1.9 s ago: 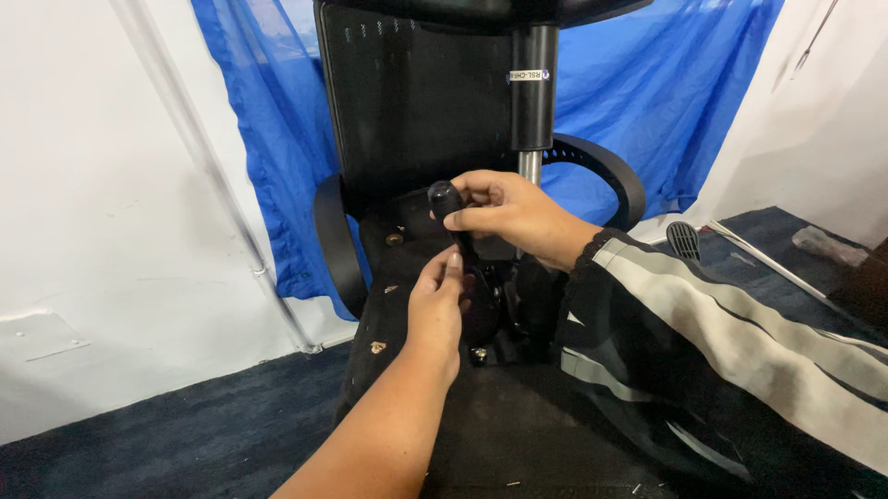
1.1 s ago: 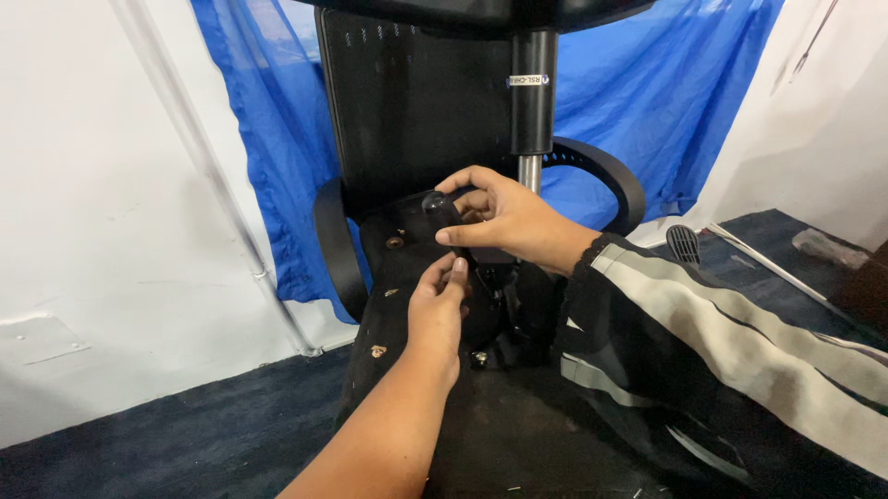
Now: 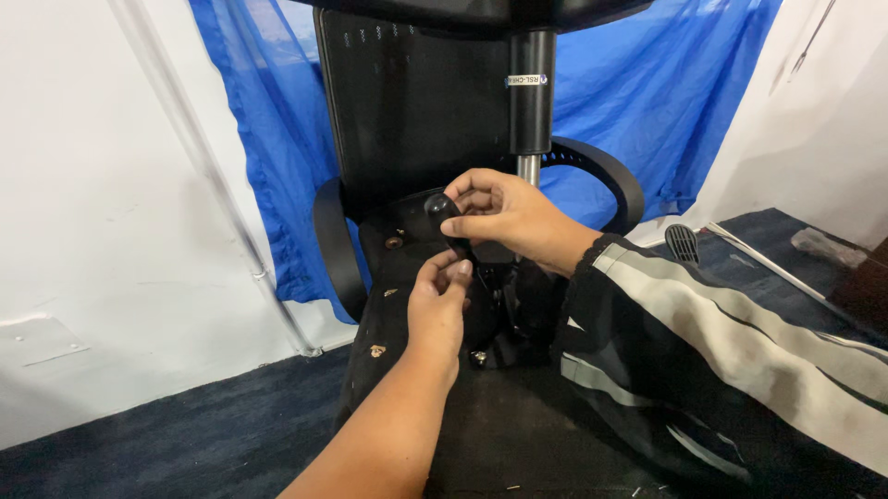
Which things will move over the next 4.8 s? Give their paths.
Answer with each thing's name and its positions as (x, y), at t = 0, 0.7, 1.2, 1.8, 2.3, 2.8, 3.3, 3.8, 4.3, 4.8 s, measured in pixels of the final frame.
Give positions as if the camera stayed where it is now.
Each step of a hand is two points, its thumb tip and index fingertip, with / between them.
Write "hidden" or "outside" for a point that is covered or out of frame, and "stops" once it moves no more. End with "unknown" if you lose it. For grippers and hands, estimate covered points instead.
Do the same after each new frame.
left hand: (468, 264)/(463, 254) (468, 257)/(472, 249) (458, 252)/(469, 245) (448, 255)/(467, 253) (447, 255)/(461, 249) (451, 253)/(464, 255) (459, 256)/(467, 252) stops
right hand: (450, 228)/(444, 208) (453, 190)/(446, 164) (427, 169)/(442, 170) (449, 164)/(443, 163) (446, 160)/(434, 160) (445, 176)/(430, 158) (449, 170)/(438, 156) (438, 186)/(438, 165) (438, 191)/(431, 168) (432, 193)/(429, 173)

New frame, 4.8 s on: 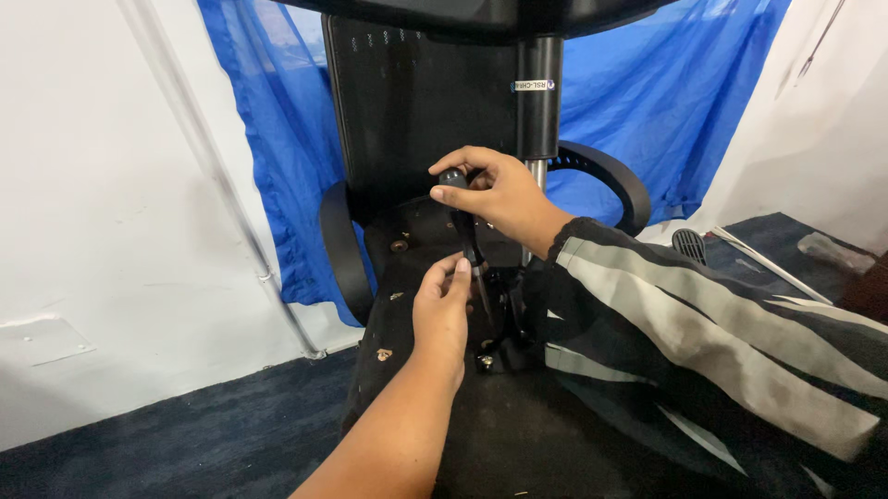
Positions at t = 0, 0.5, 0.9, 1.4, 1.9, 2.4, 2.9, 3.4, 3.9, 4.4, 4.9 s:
left hand: (465, 261)/(474, 254) (465, 262)/(473, 252) (460, 261)/(477, 254) (462, 262)/(475, 254) (465, 262)/(476, 253) (469, 264)/(477, 252) (469, 263)/(478, 252) (466, 264)/(474, 253) (467, 262)/(477, 253) (466, 259)/(472, 252) (448, 246)/(457, 244)
right hand: (437, 199)/(434, 179) (435, 201)/(427, 175) (459, 184)/(441, 160) (457, 189)/(439, 170) (452, 197)/(447, 162) (450, 198)/(449, 166) (459, 195)/(460, 164) (457, 196)/(449, 167) (457, 195)/(454, 168) (452, 182)/(456, 167) (458, 182)/(456, 169)

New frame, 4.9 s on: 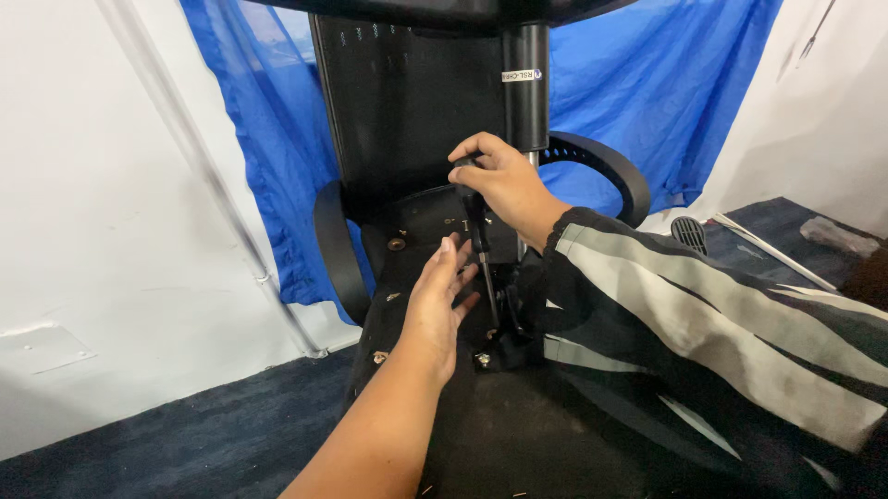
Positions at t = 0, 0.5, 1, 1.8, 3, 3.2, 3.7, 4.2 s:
left hand: (445, 241)/(455, 238) (443, 241)/(460, 242) (454, 240)/(471, 242) (452, 238)/(483, 236) (457, 239)/(474, 241) (454, 238)/(471, 240) (454, 234)/(475, 236) (461, 232)/(481, 236)
right hand: (454, 176)/(452, 162) (455, 177)/(456, 157) (448, 186)/(449, 166) (462, 172)/(452, 156) (448, 185)/(453, 157) (456, 187)/(452, 161) (448, 193)/(441, 161) (445, 189)/(442, 159)

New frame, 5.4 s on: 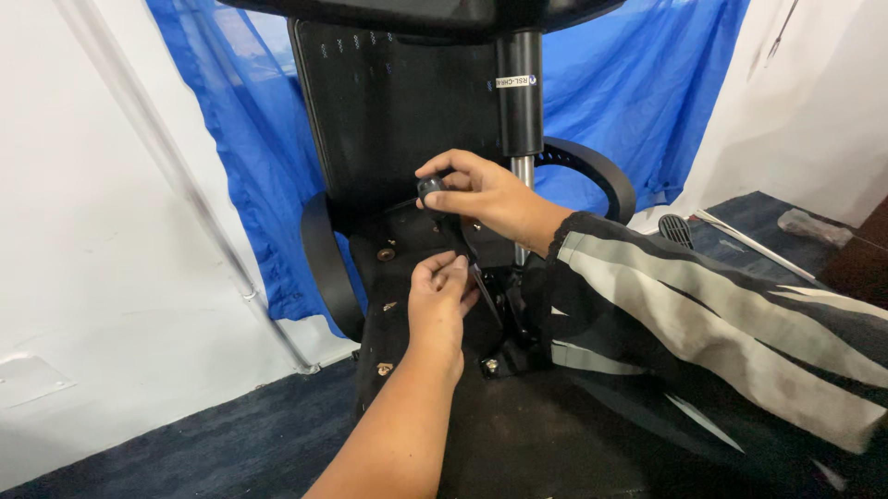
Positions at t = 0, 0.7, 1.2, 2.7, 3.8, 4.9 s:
right hand: (434, 201)/(421, 178) (431, 206)/(413, 169) (432, 218)/(414, 181) (427, 228)/(420, 196) (438, 204)/(421, 170) (438, 207)/(421, 174)

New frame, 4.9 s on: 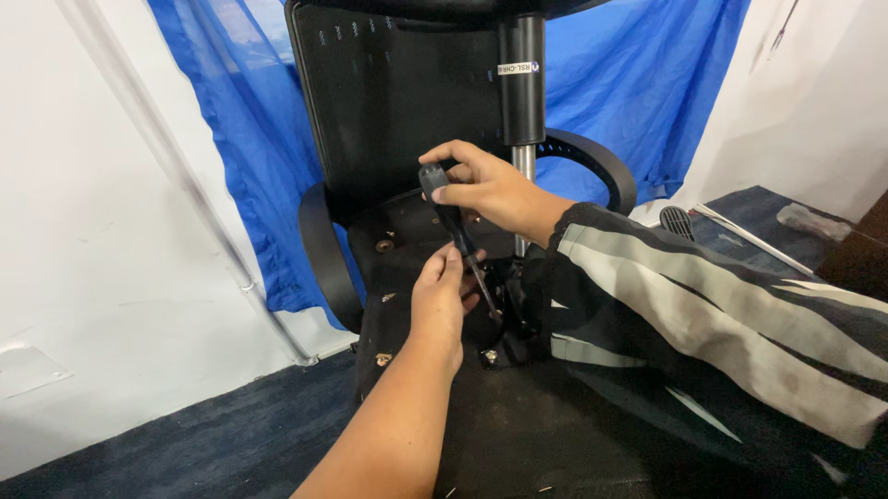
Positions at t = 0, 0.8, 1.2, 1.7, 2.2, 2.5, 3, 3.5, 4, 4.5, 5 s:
black-handled screwdriver: (462, 240) (465, 235) (463, 235) (463, 236) (466, 236) (458, 239) (435, 256) (459, 240) (454, 240) (463, 235) (464, 235)
left hand: (452, 251)/(469, 242) (467, 249)/(468, 250) (470, 247)/(467, 246) (470, 248)/(469, 249) (455, 245)/(470, 248) (473, 250)/(461, 249) (440, 247)/(460, 248) (454, 243)/(478, 242) (468, 247)/(467, 243) stops
right hand: (437, 197)/(420, 164) (430, 202)/(423, 160) (428, 203)/(420, 167) (427, 206)/(415, 168) (425, 208)/(420, 175) (426, 203)/(422, 185) (425, 218)/(422, 203) (427, 221)/(431, 177) (430, 214)/(422, 180) (433, 193)/(425, 173) (432, 203)/(423, 146)

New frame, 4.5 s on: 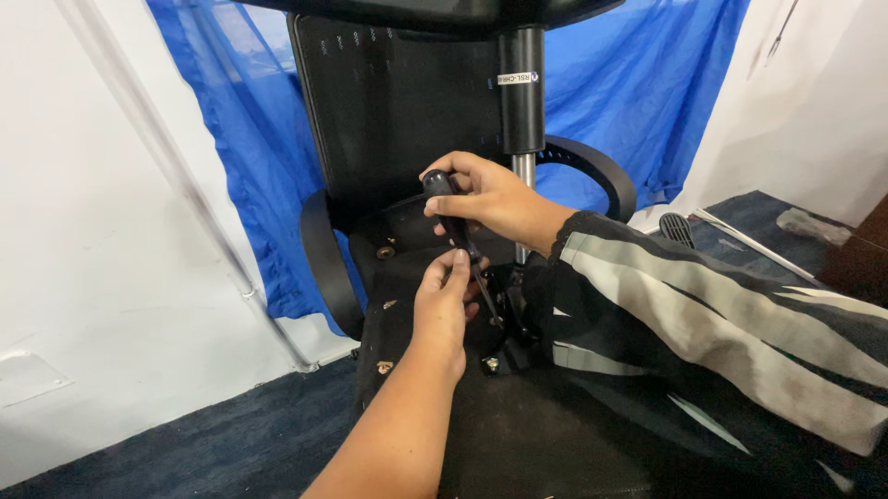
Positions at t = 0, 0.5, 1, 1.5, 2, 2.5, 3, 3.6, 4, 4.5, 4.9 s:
right hand: (434, 203)/(426, 183) (433, 212)/(424, 157) (432, 204)/(430, 173) (436, 197)/(430, 174) (427, 199)/(421, 175) (434, 202)/(429, 176) stops

